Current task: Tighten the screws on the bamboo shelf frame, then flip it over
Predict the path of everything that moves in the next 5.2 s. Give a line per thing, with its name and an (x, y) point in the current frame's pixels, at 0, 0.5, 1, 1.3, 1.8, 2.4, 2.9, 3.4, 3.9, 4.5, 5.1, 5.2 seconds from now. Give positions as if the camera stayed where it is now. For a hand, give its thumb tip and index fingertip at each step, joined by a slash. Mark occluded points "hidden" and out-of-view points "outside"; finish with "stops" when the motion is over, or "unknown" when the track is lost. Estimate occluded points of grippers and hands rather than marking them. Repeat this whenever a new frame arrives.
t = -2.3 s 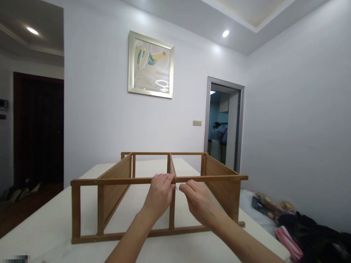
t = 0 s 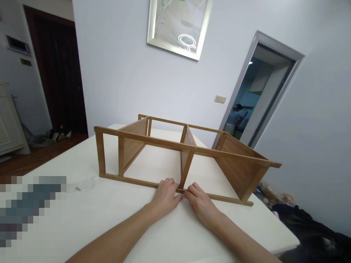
bamboo shelf frame: (184, 158) (183, 158) (184, 157) (184, 158) (184, 157) (185, 157) (184, 158) (184, 157) (184, 157) (185, 157) (180, 153) (176, 153)
small metal hex key: (184, 195) (184, 194) (185, 195) (184, 195) (184, 194) (185, 194) (187, 196) (188, 194) (188, 194) (186, 196) (190, 192) (194, 194)
left hand: (180, 193)/(178, 192) (181, 194)/(178, 192) (183, 194)/(179, 191) (183, 194)/(179, 191) (182, 194)/(178, 192) (182, 194)/(179, 191) (182, 194)/(179, 191) (183, 193)/(179, 192) (182, 194)/(179, 192) (180, 189)/(179, 192) (170, 180)/(170, 187) (167, 178)/(167, 184)
right hand: (187, 195)/(184, 200) (188, 193)/(183, 196) (187, 195)/(184, 195) (186, 194)/(187, 194) (186, 192)/(185, 192) (187, 191)/(190, 194) (190, 193)/(193, 200) (192, 192)/(194, 199) (193, 194)/(195, 201) (193, 195)/(188, 198) (198, 193)/(193, 196) (203, 197)/(198, 201)

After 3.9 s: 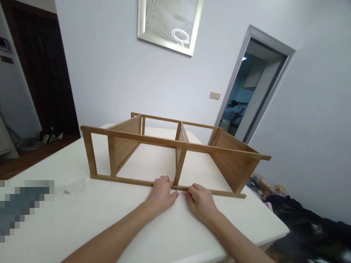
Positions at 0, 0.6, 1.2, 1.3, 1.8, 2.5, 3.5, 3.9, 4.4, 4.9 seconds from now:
bamboo shelf frame: (178, 154) (179, 153) (174, 150) (170, 150) (164, 146) (161, 145) stops
small metal hex key: (183, 191) (180, 192) (184, 188) (188, 190) (215, 196) (211, 193) (214, 198) (214, 198) (215, 195) (213, 194)
left hand: (176, 191)/(173, 189) (174, 186)/(174, 189) (164, 177)/(164, 184) (161, 176)/(161, 181) (155, 177)/(155, 179) (205, 190)/(205, 193) (209, 197)/(206, 194) stops
right hand: (187, 191)/(189, 197) (187, 192)/(183, 194) (192, 189)/(187, 193) (197, 193)/(192, 197) (220, 197)/(216, 199) (221, 196)/(216, 196) (219, 198)/(213, 200) (219, 197)/(213, 197) (219, 194)/(215, 194) (216, 193)/(214, 194)

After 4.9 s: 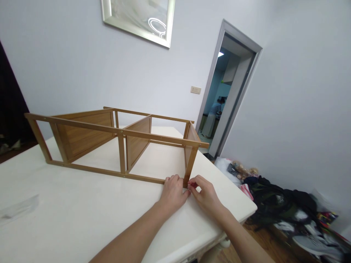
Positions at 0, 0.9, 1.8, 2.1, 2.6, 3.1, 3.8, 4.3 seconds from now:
small metal hex key: (189, 186) (191, 190) (192, 190) (193, 191) (191, 197) (216, 163) (209, 150) (209, 147)
left hand: (188, 189)/(184, 186) (189, 190)/(185, 185) (189, 190)/(185, 185) (192, 187)/(185, 186) (188, 180)/(184, 187) (201, 156)/(202, 148) (203, 149)/(204, 144) (202, 148)/(205, 144)
right hand: (191, 185)/(189, 187) (196, 186)/(194, 189) (198, 189)/(193, 191) (198, 191)/(192, 194) (200, 197)/(194, 201) (222, 163)/(216, 166) (216, 149)/(210, 153) (215, 145)/(209, 150)

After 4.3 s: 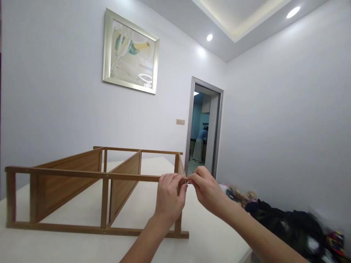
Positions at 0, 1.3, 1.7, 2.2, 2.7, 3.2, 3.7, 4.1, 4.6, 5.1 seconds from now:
bamboo shelf frame: (120, 189) (121, 189) (121, 188) (119, 184) (119, 184) (119, 184) (119, 184) (123, 184) (142, 180) (143, 180)
small metal hex key: (188, 182) (188, 184) (189, 184) (177, 193) outside outside outside hidden hidden hidden
left hand: (184, 182)/(186, 178) (183, 182)/(185, 177) (183, 182)/(185, 177) (167, 215)/(175, 206) outside outside (88, 239)/(91, 238) (62, 236)/(75, 218) (91, 227)/(97, 222) (97, 227)/(97, 230)
right hand: (193, 178)/(189, 184) (198, 184)/(192, 188) (198, 184)/(191, 187) (183, 193)/(179, 194) outside outside (141, 241)/(130, 239) (146, 223)/(141, 230) (175, 204)/(170, 206) (174, 206)/(167, 206)

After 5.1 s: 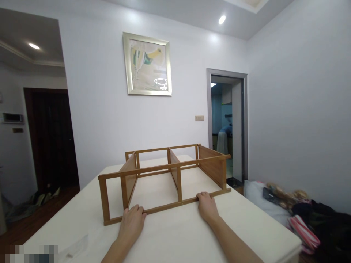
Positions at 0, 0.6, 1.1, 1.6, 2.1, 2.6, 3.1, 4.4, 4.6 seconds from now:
bamboo shelf frame: (172, 175) (174, 180) (176, 182) (178, 174) (176, 172) (172, 166) stops
left hand: (144, 211)/(144, 214) (140, 225)/(141, 229) unknown
right hand: (204, 199)/(197, 199) (209, 208)/(202, 210) (218, 215)/(208, 212) (219, 195)/(221, 190) (206, 158)/(210, 160) (196, 144)/(196, 144) (195, 147)/(191, 136) (190, 193)/(189, 194) (193, 196)/(190, 197)

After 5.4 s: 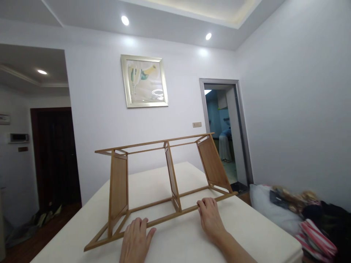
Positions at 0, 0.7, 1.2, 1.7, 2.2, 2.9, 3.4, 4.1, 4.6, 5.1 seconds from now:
bamboo shelf frame: (172, 180) (174, 180) (172, 177) (170, 179) (171, 183) (170, 183) (170, 184) (171, 171) (169, 174) (168, 173)
left hand: (149, 225)/(147, 221) (149, 218)/(144, 224) (149, 206)/(143, 213) (150, 189)/(143, 195) (151, 182)/(144, 187) (151, 181)/(148, 182) (143, 224)/(146, 226) (134, 196)/(135, 194) (133, 162)/(134, 162) (142, 183)/(143, 179)
right hand: (201, 206)/(197, 205) (209, 200)/(205, 193) (198, 210)/(191, 203) (194, 204)/(192, 209) (194, 205)/(192, 210) (195, 204)/(193, 210) (195, 205)/(193, 210) (198, 175)/(199, 180) (182, 154)/(188, 154) (178, 151)/(183, 149)

